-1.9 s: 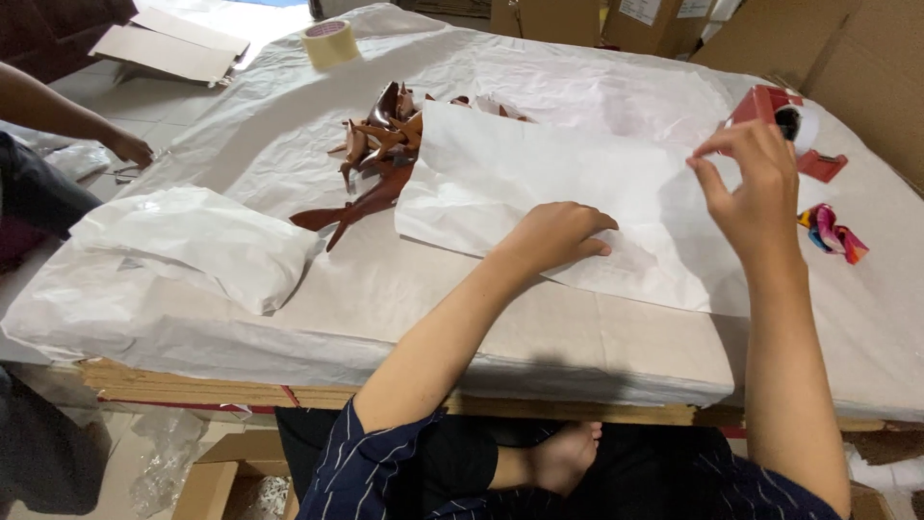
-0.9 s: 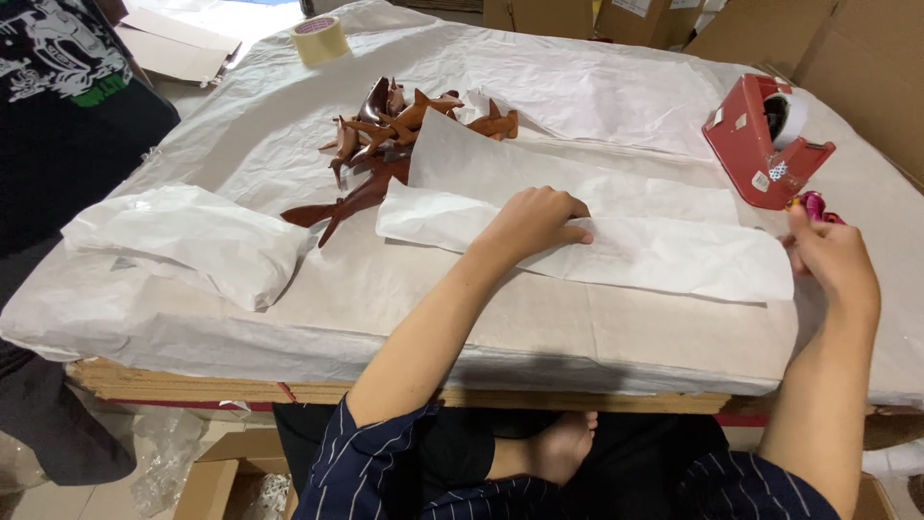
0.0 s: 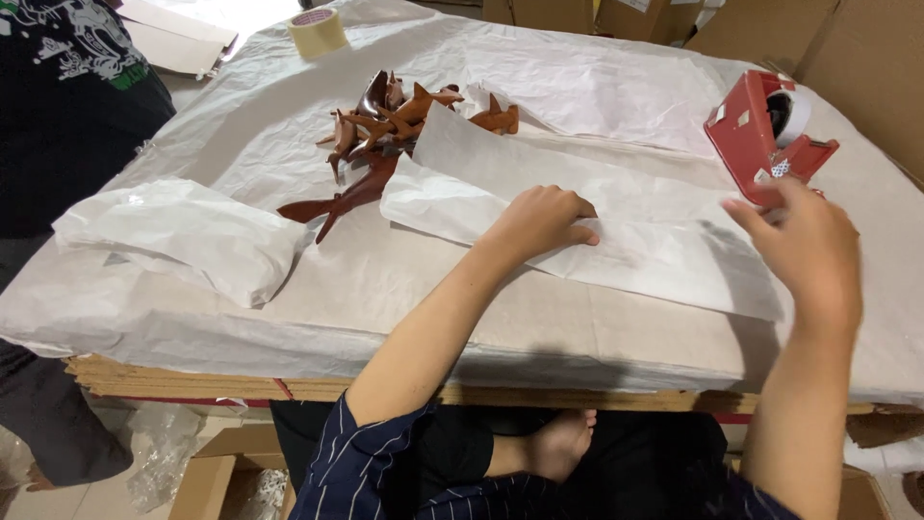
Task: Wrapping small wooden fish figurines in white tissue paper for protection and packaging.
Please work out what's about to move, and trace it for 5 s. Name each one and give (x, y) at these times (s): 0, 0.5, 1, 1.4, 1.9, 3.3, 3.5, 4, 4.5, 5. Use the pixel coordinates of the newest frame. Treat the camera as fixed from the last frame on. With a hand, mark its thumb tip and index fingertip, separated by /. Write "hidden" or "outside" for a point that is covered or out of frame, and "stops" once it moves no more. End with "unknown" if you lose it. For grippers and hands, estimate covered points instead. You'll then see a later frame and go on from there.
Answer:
white tissue paper sheet: (585, 217) (584, 213) (581, 206) (582, 214) (589, 218) (578, 237) (574, 238) (577, 240) (574, 239) (567, 236)
left hand: (596, 241)/(590, 220) (596, 240)/(594, 219) (595, 237)/(589, 225) (596, 236)/(591, 231) (600, 241)/(588, 225) (382, 171)/(374, 185) (368, 164)/(356, 150) (378, 199)/(377, 216) (403, 151)/(382, 131) (382, 199)/(373, 175)
right hand: (728, 206)/(752, 199) (629, 187)/(631, 154) (676, 171)/(683, 175) (639, 251)/(645, 212) (625, 221)/(612, 217) (605, 246)/(597, 249) (606, 248)/(597, 247) (608, 248)/(598, 255) (608, 255)/(599, 256) (613, 265)/(613, 263)

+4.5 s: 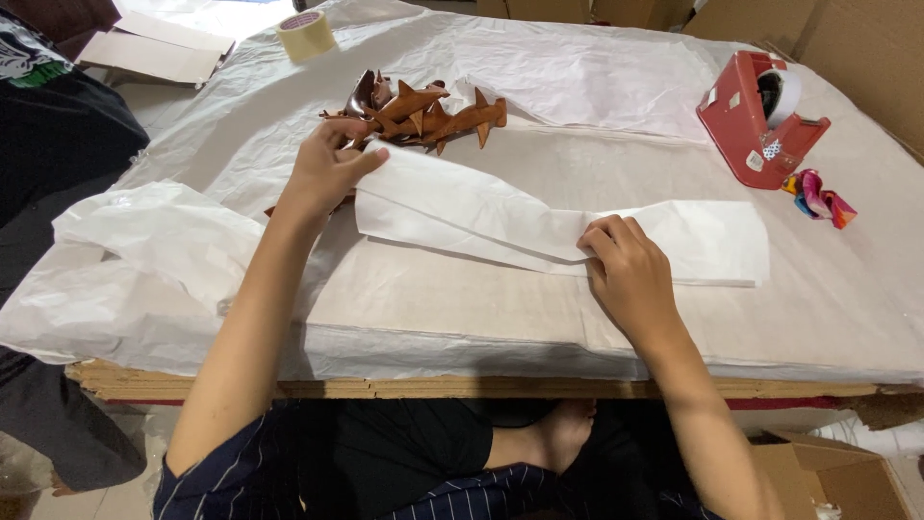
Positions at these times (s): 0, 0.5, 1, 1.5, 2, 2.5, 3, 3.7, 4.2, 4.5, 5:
white tissue paper sheet: (557, 237) (551, 235) (547, 231) (541, 233) (545, 236) (544, 234) (542, 235) (555, 240) (595, 267) (621, 272) (622, 271)
left hand: (381, 156)/(360, 136) (362, 204)/(353, 181) (366, 194)/(359, 180) (371, 198)/(370, 186) (360, 188)/(341, 162) (537, 239)/(533, 256) (533, 241)/(533, 252) (522, 226)/(516, 245) (573, 252)/(560, 263) (567, 245)/(583, 231) (610, 298)/(624, 225)
right hand: (593, 252)/(584, 253) (599, 261)/(598, 260) (679, 187)/(695, 182) (694, 199)/(714, 212) (698, 210)/(723, 222) (697, 215)/(724, 224) (651, 223)/(656, 186) (662, 395)/(644, 325) (733, 458)/(698, 432) (643, 456)/(631, 417) (697, 431)/(696, 414)

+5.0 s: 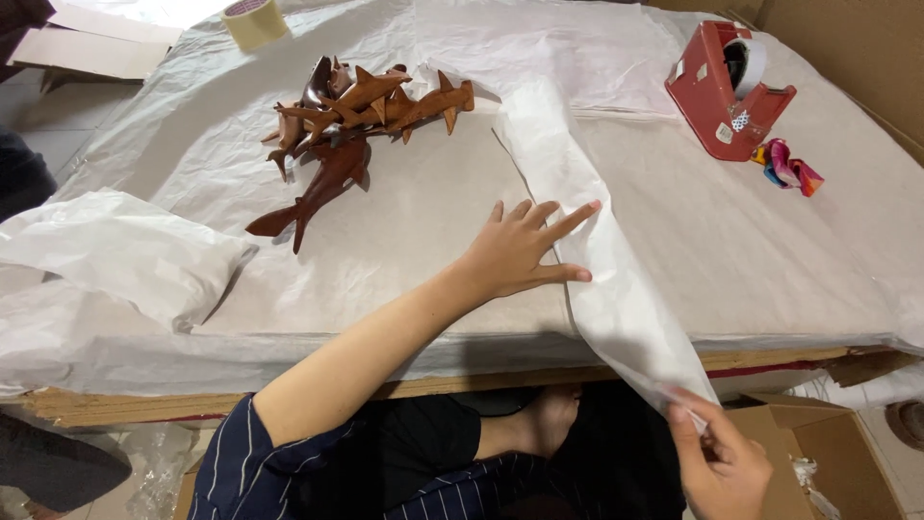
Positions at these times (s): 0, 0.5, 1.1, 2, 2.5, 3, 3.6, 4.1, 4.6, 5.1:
left hand: (584, 282)/(595, 205) (590, 309)/(635, 276) (623, 260)/(667, 203) (609, 295)/(647, 226) (612, 309)/(641, 231) (610, 310)/(649, 231) (610, 312)/(650, 230) (609, 303)/(649, 234) (606, 317)/(639, 240) (604, 311)/(636, 244)
right hand: (676, 410)/(674, 393) (633, 438)/(625, 416) (634, 428)/(625, 408) (686, 367)/(680, 343) (672, 395)/(670, 371) (627, 392)/(633, 334) (590, 326)/(599, 311) (628, 343)/(638, 330) (658, 359)/(687, 360) (743, 405)/(758, 409)

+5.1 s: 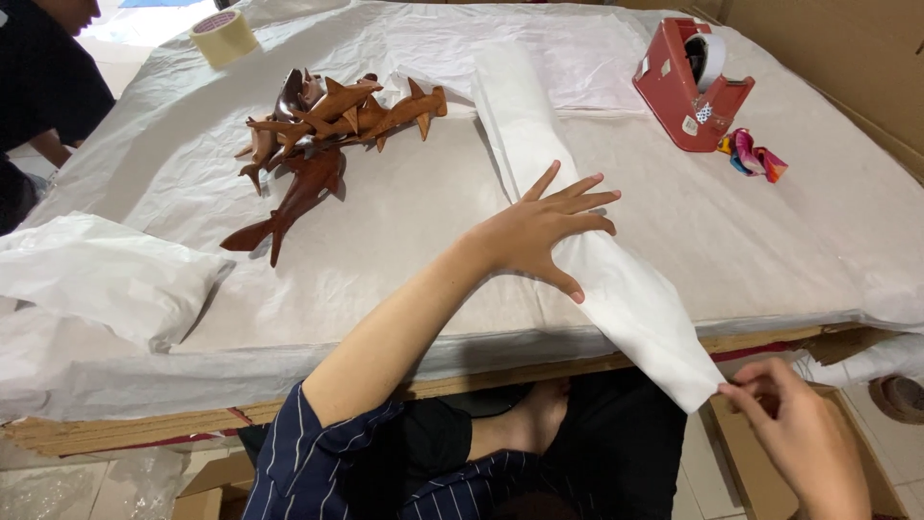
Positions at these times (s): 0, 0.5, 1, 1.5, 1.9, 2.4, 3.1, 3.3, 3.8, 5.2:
white tissue paper sheet: (580, 238) (580, 243) (581, 257) (585, 250) (582, 215) (578, 199) (574, 201) (575, 200) (575, 198) (590, 192)
left hand: (584, 306)/(612, 238) (575, 309)/(624, 227) (563, 312)/(625, 227) (568, 315)/(623, 193) (563, 317)/(624, 201) (561, 311)/(600, 200) (566, 204)/(526, 138) (584, 204)/(537, 158) (569, 186)/(549, 167) (554, 182)/(558, 194)
right hand: (725, 389)/(739, 392) (644, 376)/(647, 349) (689, 328)/(660, 299) (631, 357)/(584, 345) (621, 272)/(612, 259) (580, 199)/(594, 204) (564, 189)/(585, 194) (564, 186)/(579, 182) (642, 250)/(629, 265) (616, 229)/(622, 211)

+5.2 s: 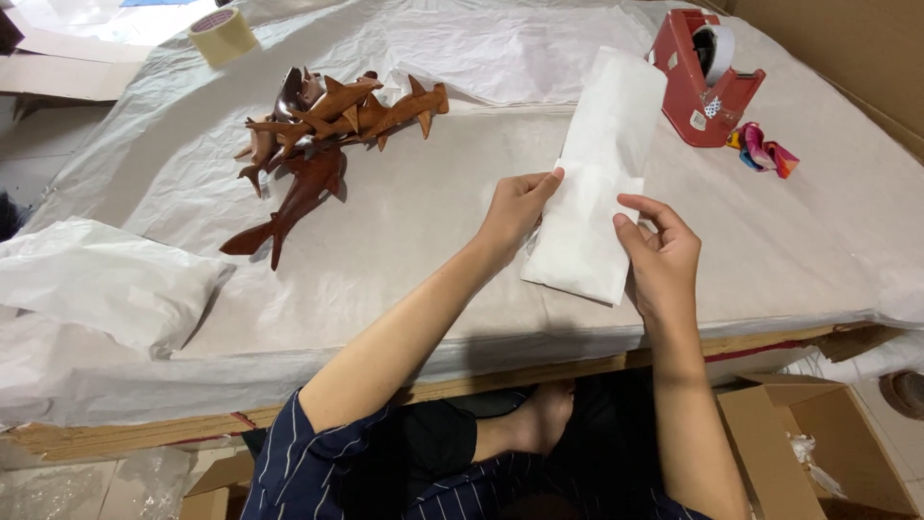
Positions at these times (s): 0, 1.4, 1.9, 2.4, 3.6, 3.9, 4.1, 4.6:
white tissue paper sheet: (595, 188) (611, 180) (612, 179) (616, 184) (621, 204) (619, 217) (619, 220) (579, 231)
left hand: (558, 178)/(562, 190) (608, 229)/(610, 208) (611, 230)/(612, 211) (615, 235)/(615, 220) (623, 247)/(615, 240) (622, 245)/(618, 241) (618, 247)/(619, 245) (514, 210)/(550, 213)
right hand: (622, 226)/(628, 208) (640, 136)/(613, 148) (620, 147)/(626, 132) (638, 121)/(646, 121) (649, 139)/(657, 127) (634, 180)/(633, 160) (640, 201)/(637, 179) (571, 335)/(594, 269)

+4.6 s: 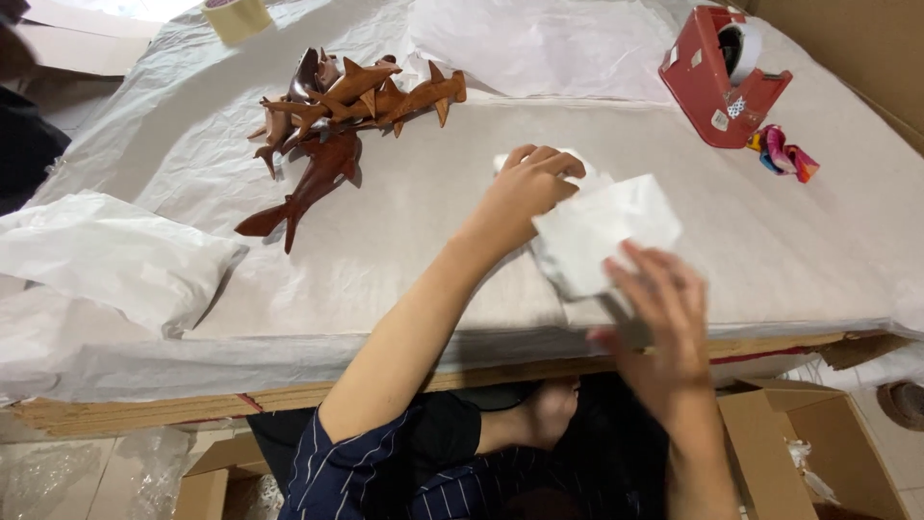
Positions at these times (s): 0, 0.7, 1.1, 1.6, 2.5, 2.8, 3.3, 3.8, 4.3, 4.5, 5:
white tissue paper sheet: (595, 224) (606, 221) (590, 272) (580, 253) (589, 223) (589, 226) (597, 226) (597, 224) (584, 224) (588, 227) (590, 239)
left hand: (527, 200)/(563, 205) (573, 203)/(566, 219) (545, 201)/(596, 210) (557, 196)/(593, 213) (559, 158)/(606, 182) (558, 150)/(608, 182) (581, 224)/(590, 193) (576, 217)/(601, 214) (586, 222)/(597, 221) (587, 226)/(596, 224) (588, 243)/(598, 239)
right hand: (583, 329)/(613, 262) (645, 284)/(662, 277) (644, 311)/(639, 285) (623, 295)/(590, 290) (622, 218)/(626, 193) (628, 223)/(636, 193) (625, 230)/(626, 201) (660, 197)/(643, 194) (642, 262)/(602, 229) (713, 157)/(691, 167) (796, 46)/(782, 94)

